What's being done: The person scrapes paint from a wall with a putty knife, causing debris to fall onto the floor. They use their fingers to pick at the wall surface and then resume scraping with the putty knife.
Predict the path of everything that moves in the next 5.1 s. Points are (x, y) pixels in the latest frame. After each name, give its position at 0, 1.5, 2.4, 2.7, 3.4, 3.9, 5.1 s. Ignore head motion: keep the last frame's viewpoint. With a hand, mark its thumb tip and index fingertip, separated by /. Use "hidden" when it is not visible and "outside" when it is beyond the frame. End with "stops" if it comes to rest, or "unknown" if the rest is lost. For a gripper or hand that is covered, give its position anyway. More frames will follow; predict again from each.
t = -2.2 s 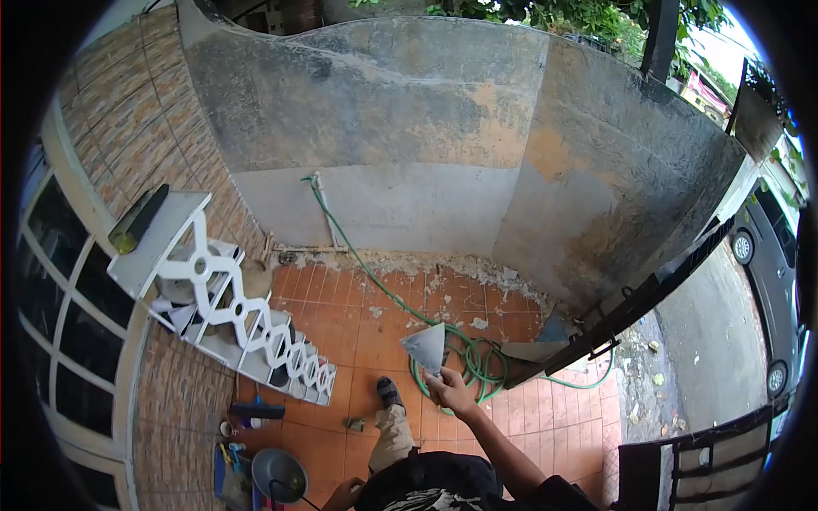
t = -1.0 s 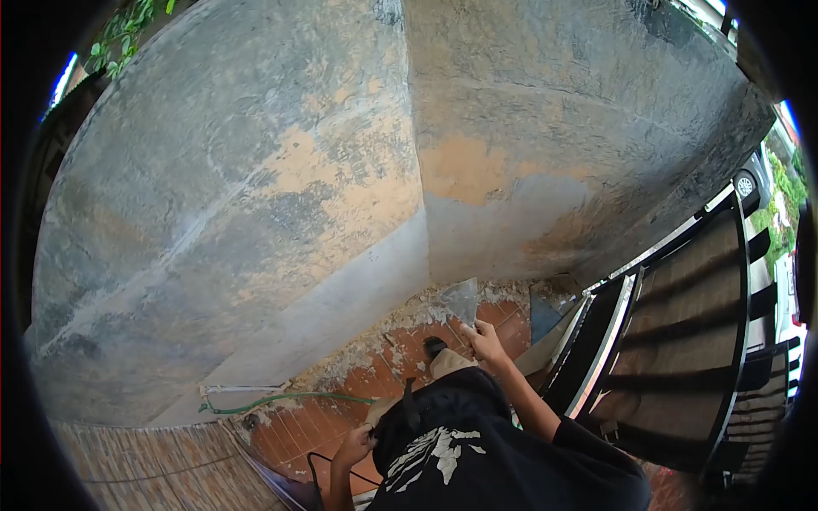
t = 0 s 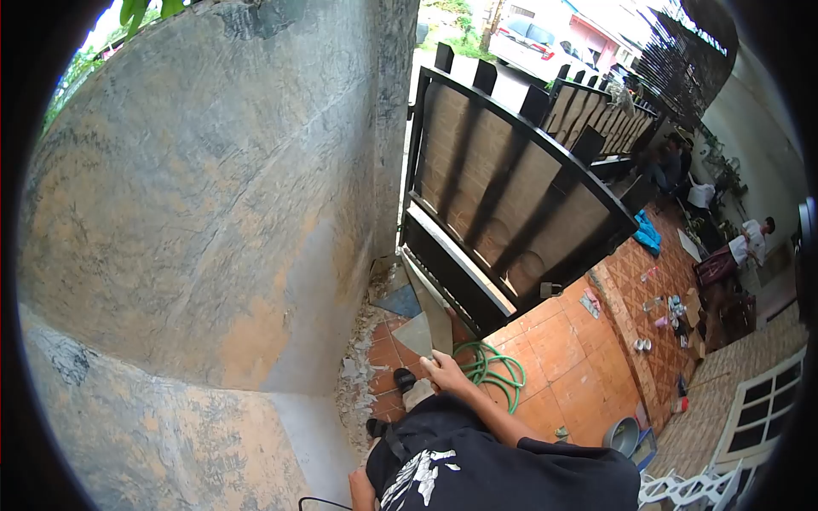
putty knife with wooden handle: (422, 345) (305, 237) (302, 233) (299, 255) (306, 260) (301, 297) (299, 330)
left hand: (367, 470)/(370, 468) (402, 391)/(402, 401) (394, 413)/(394, 417) (399, 408)/(401, 409) (383, 413)/(386, 415) (372, 431)/(375, 432) (297, 378)/(311, 377)
right hand: (421, 361)/(428, 367) (295, 231)/(311, 232) (297, 221)/(312, 227) (293, 239)/(303, 244) (290, 265)/(306, 263) (287, 308)/(302, 297) (315, 314)/(314, 320)

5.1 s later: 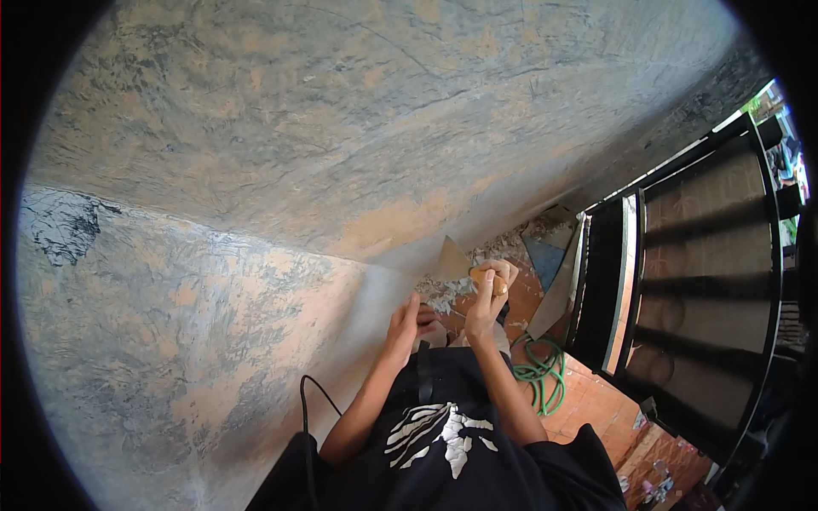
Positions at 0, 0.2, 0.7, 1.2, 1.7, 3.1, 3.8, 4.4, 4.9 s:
putty knife with wooden handle: (465, 270) (468, 295) (497, 322) (485, 308) (459, 250) (458, 239) (456, 239) (458, 239) (448, 239)
left hand: (414, 296)/(428, 300) (415, 269)/(427, 275) (452, 247)/(462, 276) (452, 245)/(452, 267) (451, 259)/(468, 267) (456, 240)/(468, 250) (450, 237)/(451, 247) (455, 237)/(461, 248) (443, 239)/(457, 241)
right hand: (498, 272)/(489, 273) (490, 300)/(487, 296) (522, 331)/(515, 318) (499, 323)/(493, 316) (456, 255)/(455, 262) (459, 241)/(453, 255) (457, 234)/(450, 250) (459, 235)/(457, 255) (444, 244)/(441, 251)

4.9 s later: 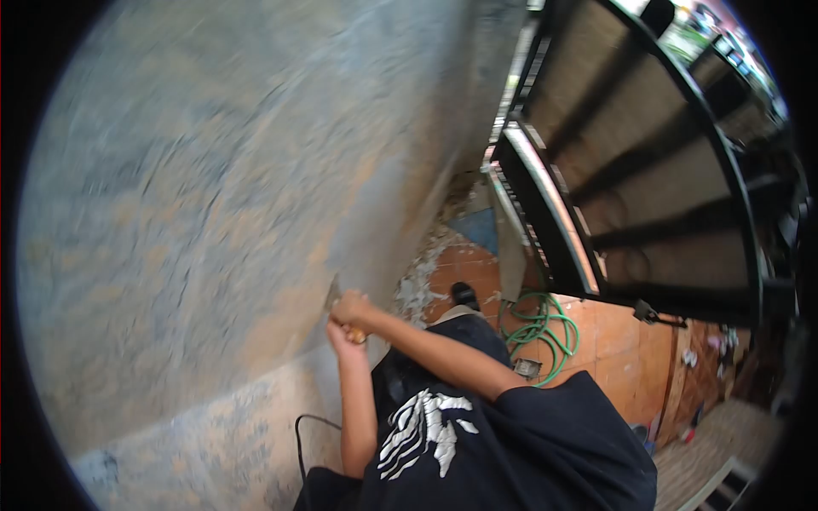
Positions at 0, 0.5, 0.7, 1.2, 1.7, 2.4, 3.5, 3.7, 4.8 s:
putty knife with wooden handle: (337, 304) (340, 297) (335, 291) (340, 295) (347, 291) (338, 293) (350, 295) (354, 298) (378, 302)
left hand: (334, 307)/(346, 301) (339, 299)/(351, 288) (338, 298)/(351, 288) (341, 295)/(353, 285) (337, 283)/(341, 286) (333, 294)/(339, 300) (362, 280)/(383, 276) (366, 281)/(385, 276) (381, 285)/(398, 282)
right hand: (336, 311)/(338, 317) (339, 303)/(341, 298) (327, 299)/(334, 275) (338, 304)/(335, 317) (348, 291)/(346, 301) (338, 294)/(340, 303) (351, 302)/(349, 313) (356, 303)/(354, 315) (383, 304)/(379, 316)

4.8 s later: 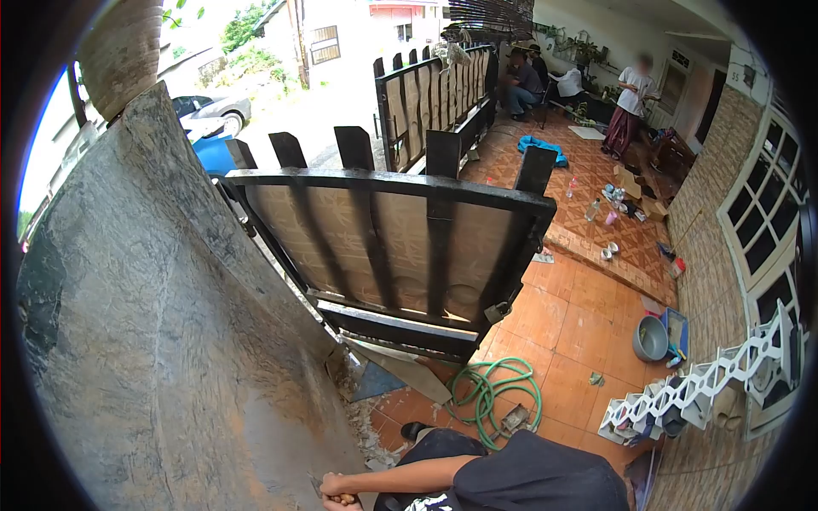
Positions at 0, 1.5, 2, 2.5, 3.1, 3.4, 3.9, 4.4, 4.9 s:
putty knife with wooden handle: (323, 491) outside (300, 507) outside (375, 483) (394, 474) (397, 477) (388, 482) (356, 489)
left hand: (317, 479)/(325, 469) (301, 503)/(312, 503) (308, 506)/(320, 500) outside/(356, 503) (363, 484)/(373, 476) (376, 467)/(387, 459) (380, 464)/(391, 455) (370, 471)/(381, 461) (332, 494)/(345, 484)
right hand: (325, 489)/(331, 498) outside/(307, 510) outside outside (383, 490)/(393, 496) (401, 484)/(412, 487) (414, 482)/(426, 486) (402, 489)/(414, 493) (364, 497)/(372, 504)

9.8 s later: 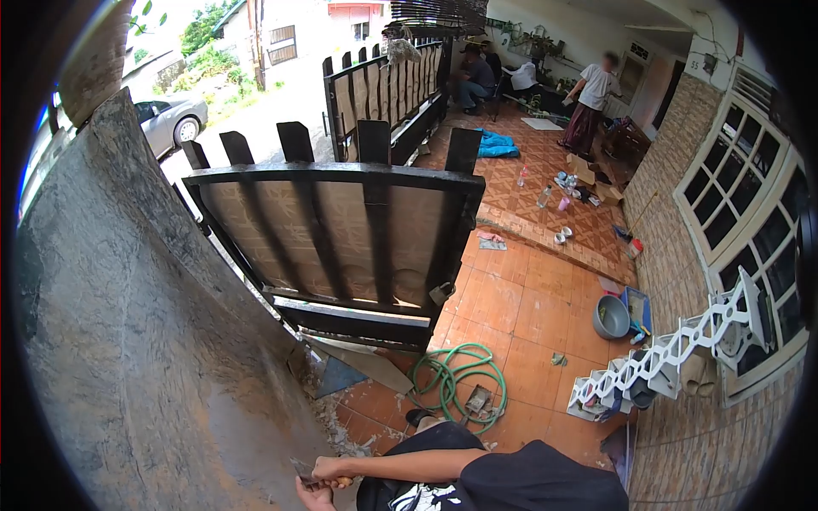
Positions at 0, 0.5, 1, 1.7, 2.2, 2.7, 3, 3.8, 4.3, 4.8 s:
putty knife with wooden handle: (312, 478) (325, 475) (334, 468) (366, 476) (339, 466) (296, 504) (286, 496) (320, 452) (324, 450) (293, 463)
left hand: (293, 476)/(300, 473) (303, 477)/(308, 470) (311, 474)/(316, 466) (335, 501)/(339, 491) (329, 474)/(342, 456) (297, 502)/(302, 496) (285, 502)/(293, 498) (271, 497)/(276, 496) (292, 494)/(298, 495) (283, 476)/(286, 477)

